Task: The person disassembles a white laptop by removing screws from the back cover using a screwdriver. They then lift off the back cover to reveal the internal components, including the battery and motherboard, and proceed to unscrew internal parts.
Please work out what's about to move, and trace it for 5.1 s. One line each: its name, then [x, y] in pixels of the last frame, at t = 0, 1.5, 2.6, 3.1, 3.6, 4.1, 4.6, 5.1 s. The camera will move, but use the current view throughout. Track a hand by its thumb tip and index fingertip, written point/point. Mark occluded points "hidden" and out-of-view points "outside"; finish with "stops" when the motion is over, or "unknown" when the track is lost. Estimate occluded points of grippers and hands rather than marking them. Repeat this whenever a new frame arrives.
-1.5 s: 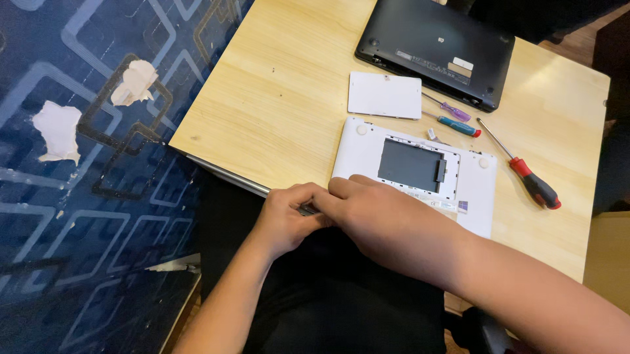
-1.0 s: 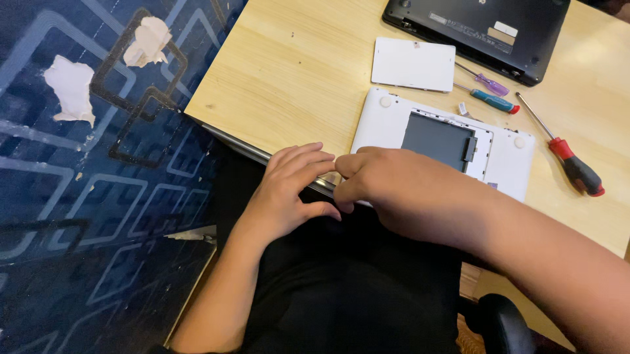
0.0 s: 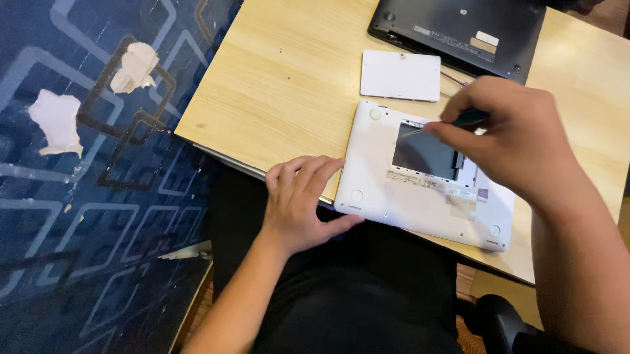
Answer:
small teal screwdriver with red cap: [465, 120] [539, 266] [489, 249] outside [507, 106] [501, 108] [499, 109] [495, 112]
left hand: [361, 219]/[340, 165] [433, 241]/[433, 176] [432, 241]/[432, 176] [424, 251]/[428, 178] [442, 232]/[416, 203] [383, 232]/[424, 195] [409, 238]/[436, 221] [436, 245]/[460, 229]
right hand: [430, 128]/[450, 127] [524, 274]/[543, 260] [491, 265]/[493, 266] [614, 135]/outside [497, 99]/[503, 103] [487, 104]/[491, 107] [485, 107]/[488, 109] [481, 110]/[484, 112]

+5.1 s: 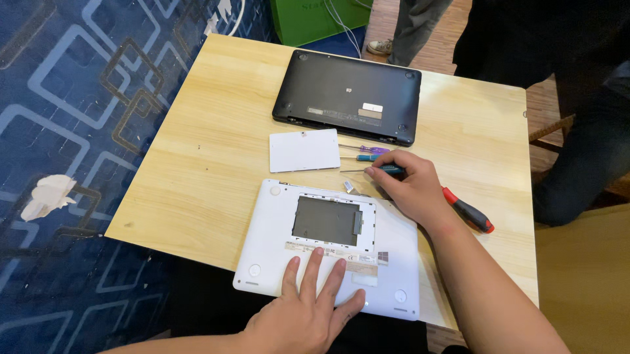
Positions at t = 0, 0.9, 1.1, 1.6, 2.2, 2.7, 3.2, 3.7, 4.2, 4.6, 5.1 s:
small teal screwdriver with red cap: [382, 170] [397, 158] [398, 159] [393, 158] [392, 162] [389, 165] [386, 165] [383, 166] [409, 174] [399, 213] [394, 220]
white laptop back cover: [330, 248] [197, 82] [198, 65] [229, 101] stops
left hand: [345, 307]/[362, 288] [128, 55]/[148, 24] [144, 56]/[161, 42] [236, 74]/[229, 46] [354, 296]/[339, 250] [350, 314]/[336, 253] [350, 321]/[337, 249] [356, 327]/[346, 251] [359, 315]/[345, 250] stops
right hand: [370, 170]/[374, 171] [385, 154]/[390, 153] [384, 154]/[389, 154] [381, 155]/[385, 157] [380, 159]/[384, 162] [378, 164]/[382, 166] [376, 164]/[382, 166] [374, 164]/[380, 167] [383, 178]/[403, 175] [378, 230]/[393, 221] [374, 235]/[392, 228]

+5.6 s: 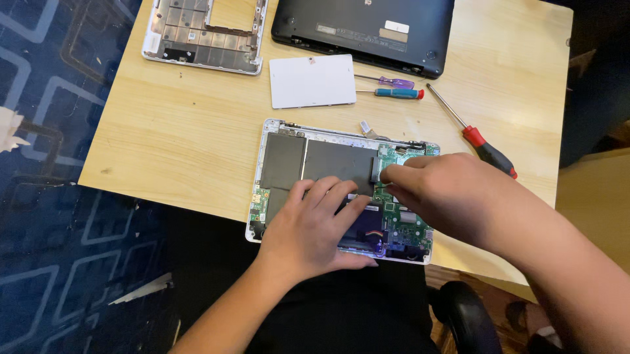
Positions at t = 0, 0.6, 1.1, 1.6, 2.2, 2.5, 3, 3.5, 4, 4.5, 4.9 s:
small teal screwdriver with red cap: [412, 170] [399, 176] [399, 179] [390, 187] [403, 178] [394, 178] [426, 177] [412, 181] [404, 186] [409, 180] [410, 178]
left hand: [372, 263]/[363, 199] [372, 265]/[360, 202] [372, 266]/[359, 201] [372, 267]/[360, 201] [371, 267]/[360, 202] [373, 266]/[361, 201] [382, 263]/[363, 200] [376, 239]/[362, 200] stops
right hand: [396, 191]/[403, 186] [384, 178]/[414, 173] [387, 198]/[377, 156] [395, 209]/[357, 178] [389, 185]/[386, 138] [394, 190]/[384, 163] [436, 181]/[449, 151] [426, 182]/[427, 160] [401, 191]/[413, 172] [415, 181]/[426, 158] [417, 177]/[428, 159]

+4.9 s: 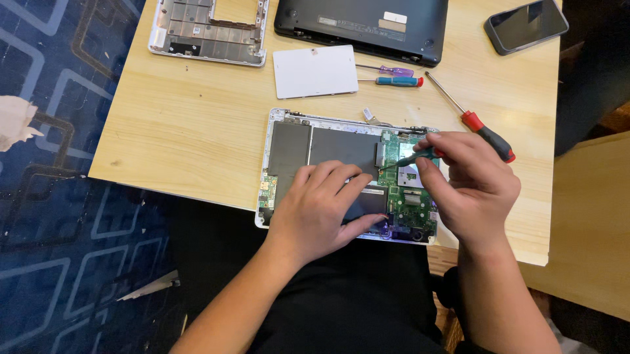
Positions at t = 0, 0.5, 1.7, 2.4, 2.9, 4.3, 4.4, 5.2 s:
small teal screwdriver with red cap: [413, 158] [418, 175] [465, 171] [489, 184] [490, 184] [475, 173] [476, 173] [444, 181]
left hand: [382, 217]/[367, 179] [364, 196]/[366, 187] [213, 121]/[200, 107] [223, 120]/[205, 104] [222, 120]/[204, 106] [220, 120]/[201, 104] stops
right hand: [420, 157]/[431, 139] [426, 177]/[449, 154] [498, 157]/[503, 156] [488, 176]/[504, 183] [487, 177]/[501, 180] [484, 174]/[505, 154] [490, 175]/[490, 157] [478, 186]/[469, 199]

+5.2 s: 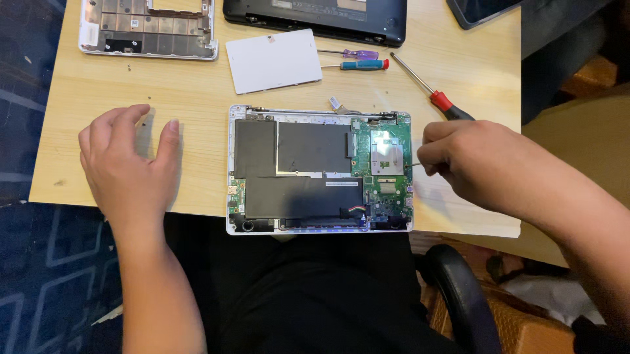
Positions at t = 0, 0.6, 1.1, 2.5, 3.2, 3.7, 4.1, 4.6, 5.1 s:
small teal screwdriver with red cap: [417, 164] [455, 95] stops
large red and black screwdriver: [442, 102] [442, 102] [565, 111] [490, 146] [494, 150] [507, 150] [497, 148] [495, 138] [486, 143]
left hand: [171, 124]/[148, 108] [170, 122]/[149, 107] [169, 123]/[150, 107] [168, 122]/[149, 107] [428, 165]/[444, 115] [478, 165]/[520, 129] [505, 171]/[481, 148] [478, 173]/[486, 152] [474, 170]/[495, 136]
right hand: [451, 166]/[444, 180] [457, 118]/[472, 95] [616, 136]/[592, 115] [473, 146]/[542, 117] [491, 143]/[515, 128] [497, 165]/[528, 109] [507, 147]/[522, 122] [512, 147]/[524, 113] [483, 144]/[524, 116]

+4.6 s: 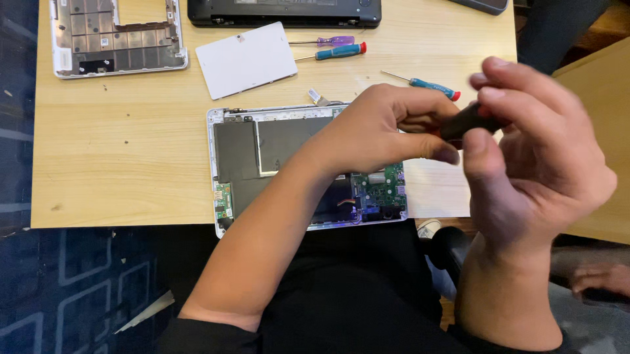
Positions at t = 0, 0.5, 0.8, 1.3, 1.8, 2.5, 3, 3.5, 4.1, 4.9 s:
large red and black screwdriver: [463, 124] [455, 130] [481, 122] [470, 120] [489, 117] [515, 113] [517, 141] [511, 141] [506, 143] [508, 146]
left hand: [455, 160]/[461, 137] [454, 157]/[471, 119] [458, 139]/[475, 130] [454, 172]/[474, 105] [438, 88]/[442, 103] [380, 152]/[387, 158] [372, 129]/[385, 135] [379, 148]/[386, 153] stops
right hand: [476, 133]/[488, 94] [445, 134]/[488, 97] [507, 127]/[525, 91] [486, 124]/[549, 91] [516, 111]/[575, 94] [568, 112]/[591, 117] [582, 124]/[610, 113] [565, 125]/[609, 112] [563, 124]/[603, 109] [559, 128]/[608, 113]

